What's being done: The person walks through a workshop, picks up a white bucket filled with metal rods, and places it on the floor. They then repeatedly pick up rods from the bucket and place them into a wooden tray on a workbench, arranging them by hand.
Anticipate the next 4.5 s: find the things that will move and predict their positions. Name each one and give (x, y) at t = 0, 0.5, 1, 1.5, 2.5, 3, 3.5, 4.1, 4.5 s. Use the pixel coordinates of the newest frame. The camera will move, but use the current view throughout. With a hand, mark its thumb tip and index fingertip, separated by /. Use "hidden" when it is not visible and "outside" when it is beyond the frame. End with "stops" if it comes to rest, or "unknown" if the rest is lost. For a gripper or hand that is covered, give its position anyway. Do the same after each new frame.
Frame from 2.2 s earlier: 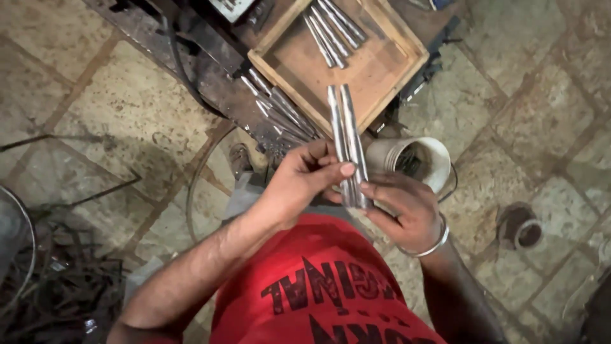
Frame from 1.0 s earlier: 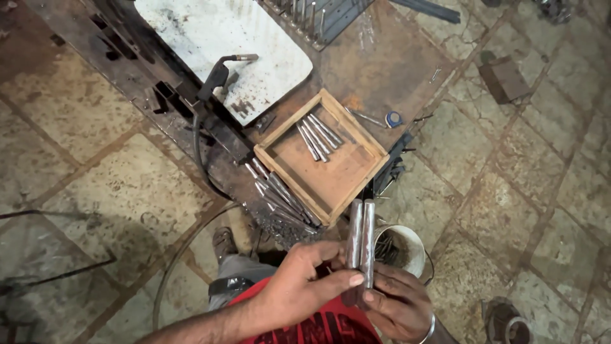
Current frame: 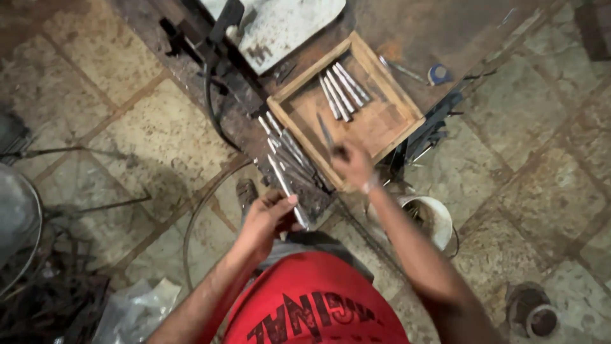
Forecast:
tapered steel rod: (287, 191) (242, 171) (252, 134) (244, 138) (201, 136) (177, 164) (168, 174) (182, 174) (224, 154)
tapered steel rod: (327, 137) (324, 114) stops
tapered steel rod: hidden hidden (295, 172) (251, 145) (234, 144) (230, 172) (244, 190) (250, 190) (239, 156)
left hand: (293, 196)/(294, 200) (247, 178)/(252, 183) (252, 147)/(256, 149) (243, 146)/(253, 149) (195, 160)/(204, 160) (169, 197)/(181, 196) (152, 206)/(167, 199) (170, 202)/(187, 197) (225, 166)/(231, 166)
right hand: (334, 158)/(333, 146) (317, 200)/(318, 191) (308, 176)/(316, 169) (249, 113)/(259, 111) (234, 207)/(224, 187) (226, 220)/(215, 217) (231, 228)/(226, 228) (239, 222)/(237, 227) (241, 201)/(238, 185)

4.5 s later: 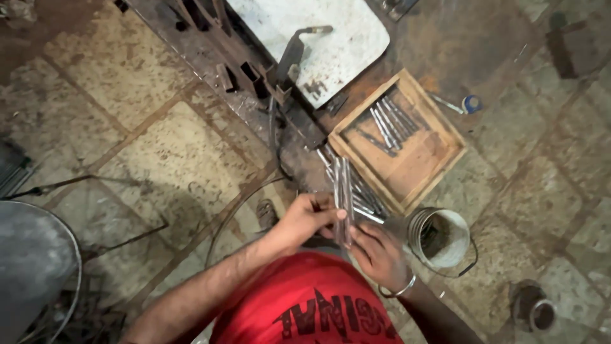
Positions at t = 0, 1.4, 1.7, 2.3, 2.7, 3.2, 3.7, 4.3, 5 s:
tapered steel rod: (338, 201) (300, 189) (270, 191) (257, 188) (269, 171) (318, 121) (311, 128) (315, 129) (317, 128)
tapered steel rod: (347, 201) (307, 187) (277, 192) (265, 192) (277, 173) (334, 127) (337, 124) (321, 128) (322, 119)
left hand: (343, 213)/(345, 212) (307, 197)/(309, 193) (272, 192)/(279, 191) (259, 193)/(267, 194) (273, 177)/(279, 175) (318, 131)/(320, 120) stops
right hand: (352, 244)/(354, 230) (313, 197)/(320, 193) (293, 149)/(308, 129) (276, 171)/(292, 139) (297, 168)/(300, 156) (325, 136)/(330, 132) (328, 129)/(332, 119) (319, 128)/(319, 122) (321, 121)/(321, 113)

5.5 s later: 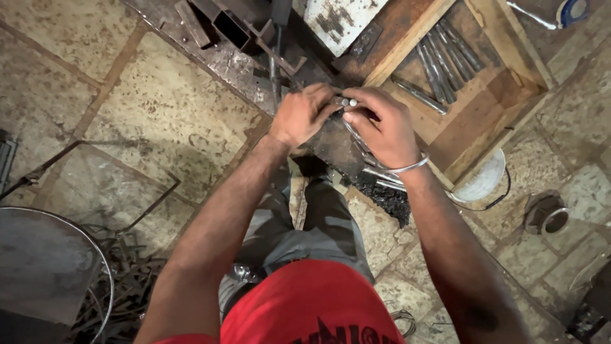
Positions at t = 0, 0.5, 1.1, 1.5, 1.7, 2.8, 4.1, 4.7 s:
tapered steel rod: (340, 101) (335, 100) (330, 107) (327, 107) (328, 110) (333, 108) stops
tapered steel rod: (350, 102) (351, 100) (436, 78) (468, 117) stops
tapered steel rod: hidden hidden hidden hidden (384, 173) (393, 156) (347, 108) (344, 107)
right hand: (350, 111)/(350, 93) (346, 103)/(347, 96) (445, 68)/(444, 58) (412, 142)/(421, 151) (396, 178)/(405, 169) (399, 166)/(407, 160) (340, 113)/(343, 96) (345, 107)/(340, 100)

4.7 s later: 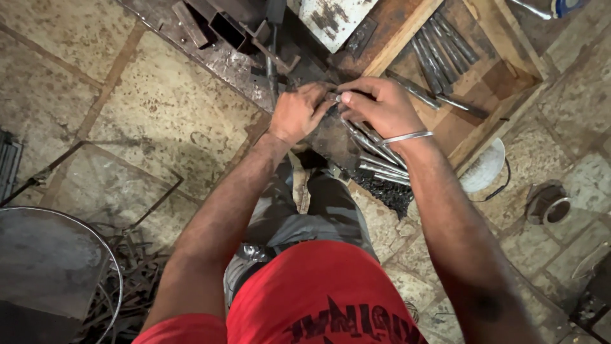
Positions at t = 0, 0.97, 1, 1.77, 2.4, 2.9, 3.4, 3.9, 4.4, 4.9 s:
tapered steel rod: (343, 97) (370, 77) (377, 72) (381, 42) stops
tapered steel rod: hidden hidden hidden (378, 163) (377, 115) (347, 98) (346, 100) (342, 99) (342, 101) (452, 85)
right hand: (344, 97)/(339, 91) (387, 54)/(384, 49) (392, 46)/(390, 40) (389, 163)/(396, 154) (375, 128)/(385, 119) (342, 104)/(347, 91) (338, 108)/(342, 93) (343, 101)/(340, 95) (343, 98)/(339, 93) (485, 73)/(481, 71)

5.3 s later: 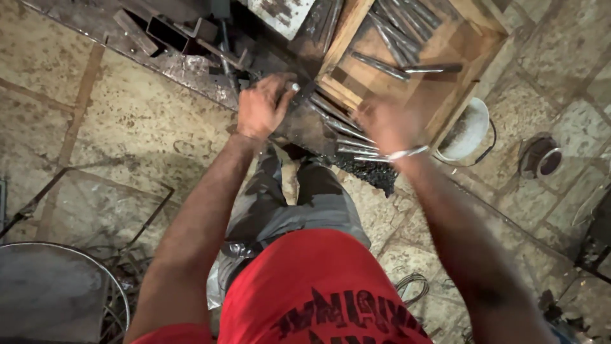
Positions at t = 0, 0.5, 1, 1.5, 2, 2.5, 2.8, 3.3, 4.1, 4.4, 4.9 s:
tapered steel rod: hidden (326, 110) (321, 84) (310, 83) (305, 84) (304, 82) (302, 82) (303, 85) (426, 50) stops
right hand: (358, 112)/(368, 106) (337, 127)/(342, 120) (331, 98)/(331, 78) (300, 90)/(303, 78) (296, 95)/(300, 76) (304, 82)/(300, 78) (303, 78)/(300, 74) (300, 93)/(298, 81) (359, 158)/(364, 144) (359, 157)/(367, 142) (369, 148)/(381, 141)

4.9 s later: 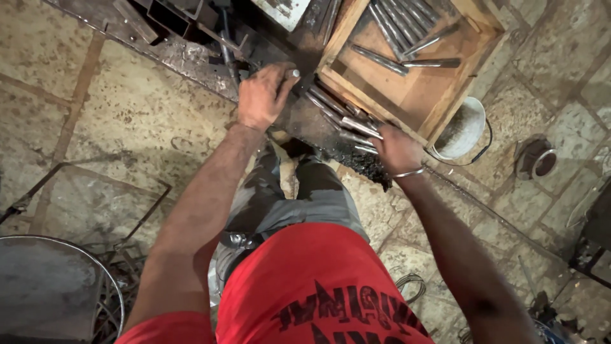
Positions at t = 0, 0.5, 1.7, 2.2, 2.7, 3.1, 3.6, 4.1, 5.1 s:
tapered steel rod: (365, 128) (344, 85) (324, 90) (307, 68) (305, 71) (305, 74) (304, 71) (300, 71) (305, 72)
right hand: (369, 140)/(381, 133) (343, 88)/(350, 86) (325, 98)/(336, 89) (300, 78)/(309, 68) (297, 83)/(298, 63) (296, 78)/(297, 65) (297, 85)/(295, 58) (298, 74)/(301, 67) (300, 81)/(296, 63)

